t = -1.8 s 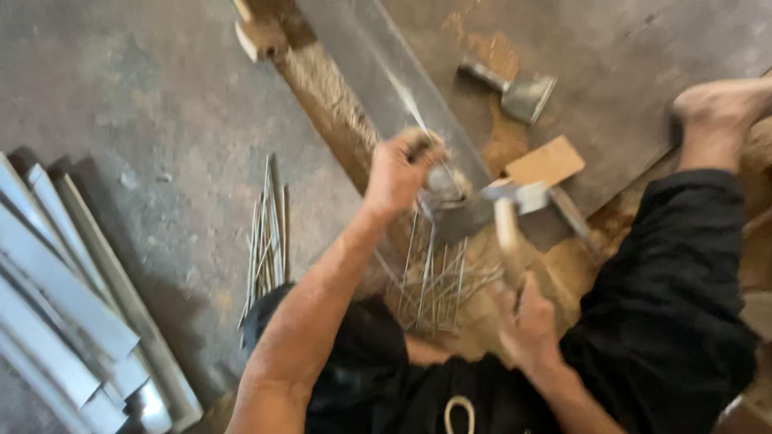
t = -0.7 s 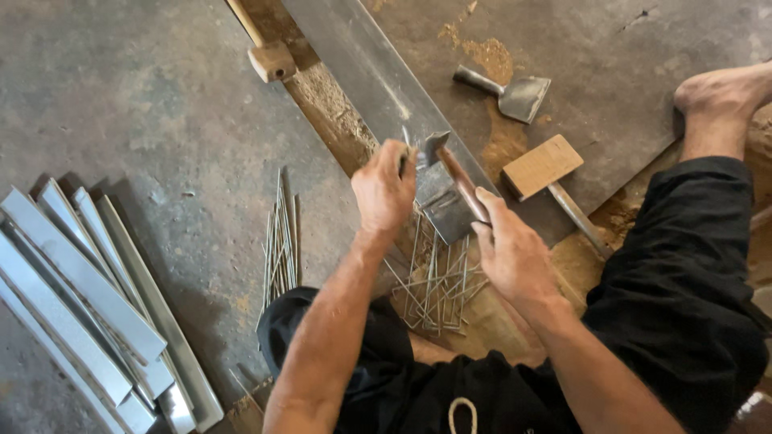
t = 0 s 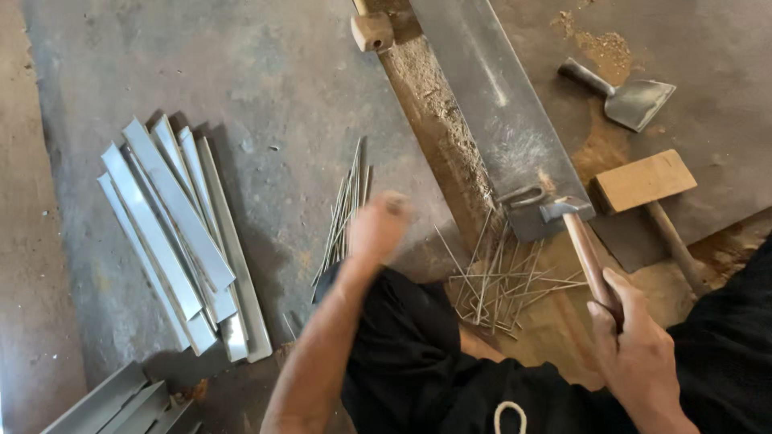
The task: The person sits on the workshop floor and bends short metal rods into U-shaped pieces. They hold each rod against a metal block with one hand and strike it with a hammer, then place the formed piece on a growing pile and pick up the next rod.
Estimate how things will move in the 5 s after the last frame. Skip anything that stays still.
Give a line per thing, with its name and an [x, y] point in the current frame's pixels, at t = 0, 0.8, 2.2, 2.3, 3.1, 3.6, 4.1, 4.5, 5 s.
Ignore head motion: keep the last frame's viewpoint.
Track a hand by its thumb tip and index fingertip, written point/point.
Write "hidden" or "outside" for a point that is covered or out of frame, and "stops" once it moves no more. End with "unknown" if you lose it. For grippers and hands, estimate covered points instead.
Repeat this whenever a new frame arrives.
steel hammer with wooden handle: [584, 251] [561, 226] [589, 235] [578, 229] [568, 212] [619, 230] [554, 215] [564, 210] [574, 246]
thin metal rod: hidden [353, 182] [487, 157] [486, 155] [485, 154] [486, 155] [483, 149] [493, 147] [463, 182]
left hand: [408, 207]/[400, 199] [363, 193]/[357, 194] [493, 148]/[487, 151] [494, 150]/[488, 152] [493, 151]/[484, 153] [495, 148]/[486, 151] [501, 150]/[485, 154] [506, 151]/[491, 153] [483, 197]/[483, 193]
right hand: [595, 305]/[611, 272] [574, 284]/[589, 251] [598, 292]/[608, 280] [592, 286]/[604, 286] [581, 269]/[600, 270] [594, 267]/[610, 264] [573, 270]/[595, 273] [571, 265]/[589, 265] [579, 300]/[581, 307]

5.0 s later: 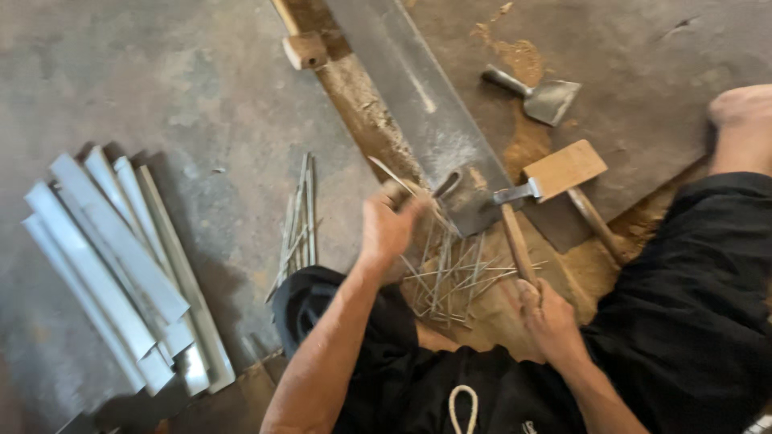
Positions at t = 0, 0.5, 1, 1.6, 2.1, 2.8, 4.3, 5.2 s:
steel hammer with wooden handle: [515, 235] [514, 234] [512, 232] [517, 241] [506, 219] [495, 213] [505, 203] [523, 236]
thin metal rod: hidden hidden [256, 224] [406, 152] [416, 160] [416, 160] [424, 142] [335, 225]
left hand: [426, 200]/[425, 196] [277, 253]/[275, 248] [279, 232]/[269, 213] [417, 152]/[411, 145] [429, 158]/[424, 162] [428, 159]/[422, 165] [443, 152]/[429, 156] [352, 218]/[349, 215]
right hand: [524, 285]/[528, 291] [523, 281]/[526, 290] [521, 280]/[527, 290] [531, 290]/[536, 304] [524, 266]/[538, 268] [516, 261]/[536, 262] [512, 252]/[527, 253] [530, 285]/[538, 294]

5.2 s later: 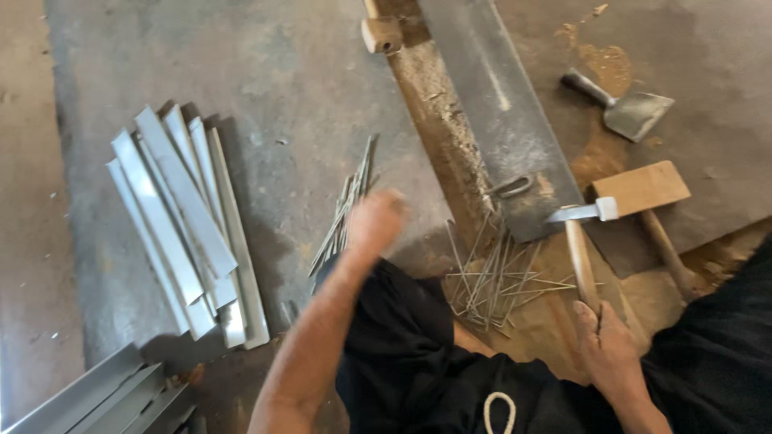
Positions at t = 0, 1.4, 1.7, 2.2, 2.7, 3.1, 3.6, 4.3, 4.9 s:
steel hammer with wooden handle: [580, 253] [577, 268] [574, 254] [575, 241] [550, 229] [550, 226] [572, 227] [584, 236] [578, 246]
thin metal rod: hidden [485, 151] [492, 157] [495, 154] [497, 147] [496, 137] [503, 143] [489, 145] hidden
left hand: [403, 207]/[401, 203] [496, 154]/[489, 152] [503, 162]/[496, 160] [506, 160]/[498, 161] [509, 158]/[501, 158] [513, 155]/[505, 156] [519, 158]/[505, 157] [511, 158]/[506, 156] [352, 196]/[344, 195]
right hand: [580, 306]/[587, 316] [578, 321]/[590, 327] [579, 309]/[593, 316] [571, 286]/[583, 290] [561, 278]/[578, 276] [560, 278]/[578, 279] [568, 277]/[582, 278] [578, 292]/[587, 297] [572, 295]/[585, 304]

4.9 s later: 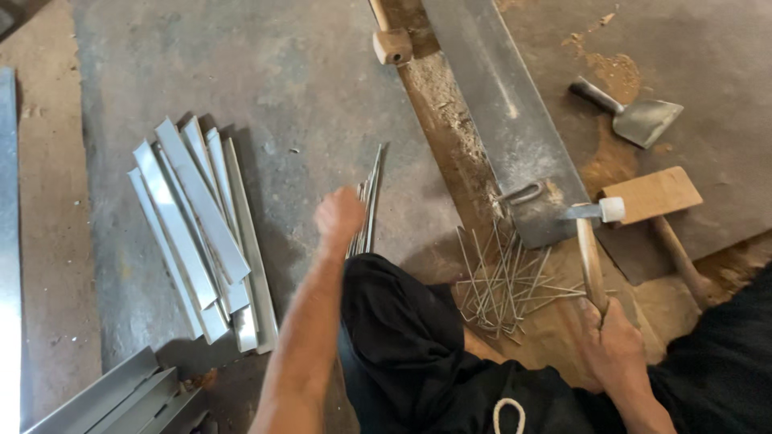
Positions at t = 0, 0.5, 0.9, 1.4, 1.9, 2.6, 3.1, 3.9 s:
steel hammer with wooden handle: [590, 253] [591, 252] [586, 251] [583, 257] [589, 264] [566, 240] [607, 255] [566, 235]
thin metal rod: hidden [358, 194] [335, 181] [445, 135] [499, 163] [507, 156] [512, 156] [518, 142]
left hand: [363, 203]/[355, 202] [354, 216]/[347, 218] [345, 204]/[329, 179] [462, 150]/[452, 131] [506, 162]/[500, 159] [515, 159]/[508, 158] [519, 158]/[513, 157] [533, 159]/[522, 155]
right hand: [585, 303]/[598, 312] [584, 304]/[599, 317] [580, 301]/[593, 312] [580, 309]/[589, 308] [587, 315]/[599, 317] [573, 294]/[587, 299] [582, 287]/[597, 285] [577, 288]/[592, 282]

